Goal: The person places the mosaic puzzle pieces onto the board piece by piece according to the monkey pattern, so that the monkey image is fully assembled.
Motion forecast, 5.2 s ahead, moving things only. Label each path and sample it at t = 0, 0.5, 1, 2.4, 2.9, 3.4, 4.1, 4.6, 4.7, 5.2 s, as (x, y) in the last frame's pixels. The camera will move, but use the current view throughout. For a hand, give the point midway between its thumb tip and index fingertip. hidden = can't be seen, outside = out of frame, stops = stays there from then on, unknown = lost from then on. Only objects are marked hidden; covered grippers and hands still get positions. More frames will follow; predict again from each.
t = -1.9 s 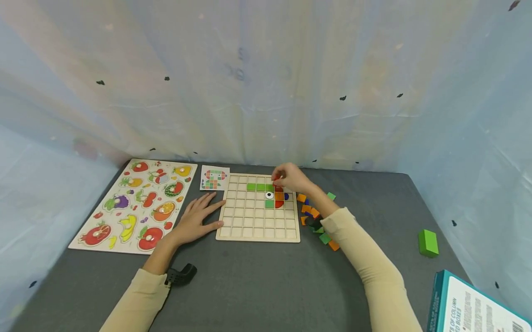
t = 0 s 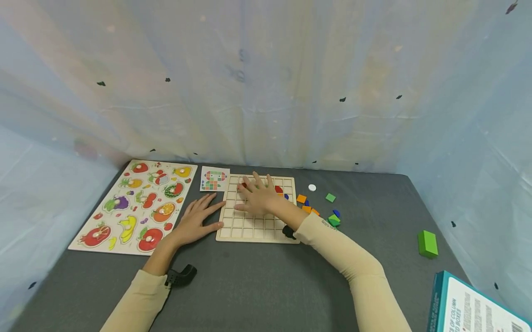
orange square tile: (315, 212) (315, 212) (315, 212) (313, 213) (313, 212) (295, 196) (240, 194) stops
right hand: (232, 194) (230, 197) (235, 199) (313, 214) (309, 214) (288, 197) (235, 191) (235, 194) (235, 194) (235, 205)

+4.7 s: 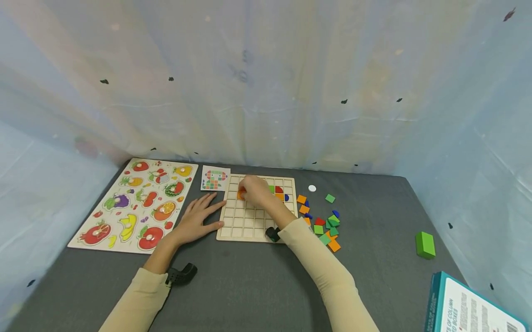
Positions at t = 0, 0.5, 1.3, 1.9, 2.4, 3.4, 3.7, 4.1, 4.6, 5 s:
blue semicircle tile: (307, 204) (307, 204) (307, 204) (307, 204) (307, 204) (313, 203) (314, 204) (314, 206) (258, 194) (233, 194)
right hand: (236, 194) (236, 204) (306, 211) (334, 207) (304, 204) (308, 207) (309, 208) (309, 209) (254, 195) (228, 194)

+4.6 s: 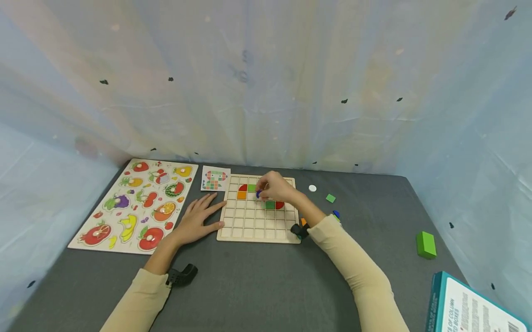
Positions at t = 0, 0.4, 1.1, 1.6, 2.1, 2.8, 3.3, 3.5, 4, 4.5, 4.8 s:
blue semicircle tile: (258, 195) (233, 194) stops
white round eye tile: (313, 188) (313, 188) (313, 188) (313, 188) (313, 188) (312, 188) (314, 191) (314, 191) (283, 188) (264, 189) (264, 189)
right hand: (254, 195) (228, 194) (231, 198) (230, 204) (247, 198) (306, 188) (308, 192) (308, 193) (279, 190) (261, 186) (260, 188)

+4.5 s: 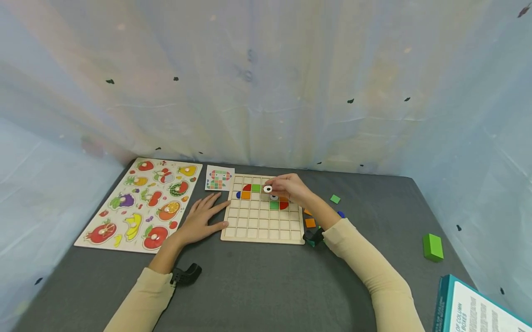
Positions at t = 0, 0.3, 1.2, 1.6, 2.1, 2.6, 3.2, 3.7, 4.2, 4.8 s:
white round eye tile: (268, 189) (268, 189) (256, 195) stops
light green square tile: (323, 230) (323, 230) (323, 230) (323, 230) (323, 230) (323, 230) (323, 230) (320, 230) (310, 217) (254, 203)
right hand: (265, 186) (264, 188) (254, 194) (251, 207) (255, 205) (316, 212) (329, 226) (319, 230) (305, 221) (249, 202)

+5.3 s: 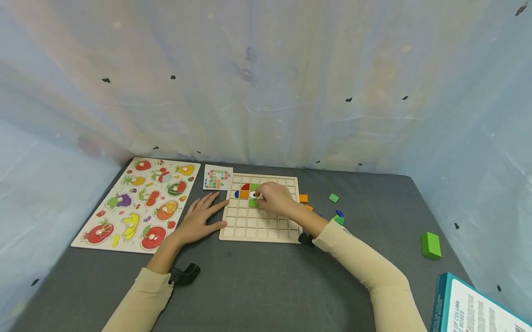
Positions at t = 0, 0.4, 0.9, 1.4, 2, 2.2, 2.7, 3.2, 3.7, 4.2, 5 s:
red quarter-circle tile: (324, 222) (324, 222) (324, 222) (324, 222) (323, 222) (323, 220) (312, 199) (249, 199) (243, 201) stops
right hand: (251, 202) (252, 216) (252, 215) (309, 201) (318, 221) (316, 221) (302, 204) (244, 200) (240, 199) (230, 219) (234, 219)

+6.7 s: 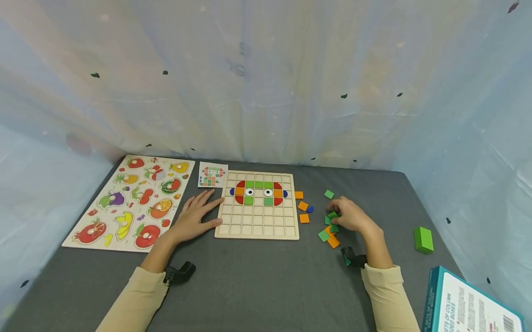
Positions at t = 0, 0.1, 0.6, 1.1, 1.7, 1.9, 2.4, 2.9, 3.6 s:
orange square tile: (304, 219) (304, 219) (304, 219) (273, 207) (247, 209) stops
orange square tile: (303, 206) (303, 206) (303, 206) (303, 206) (303, 206) (303, 206) (302, 206) (302, 206) (265, 208)
right hand: (325, 218) (322, 216) (298, 222) (269, 207) (241, 207) (241, 207) (285, 199) (300, 208) (262, 206)

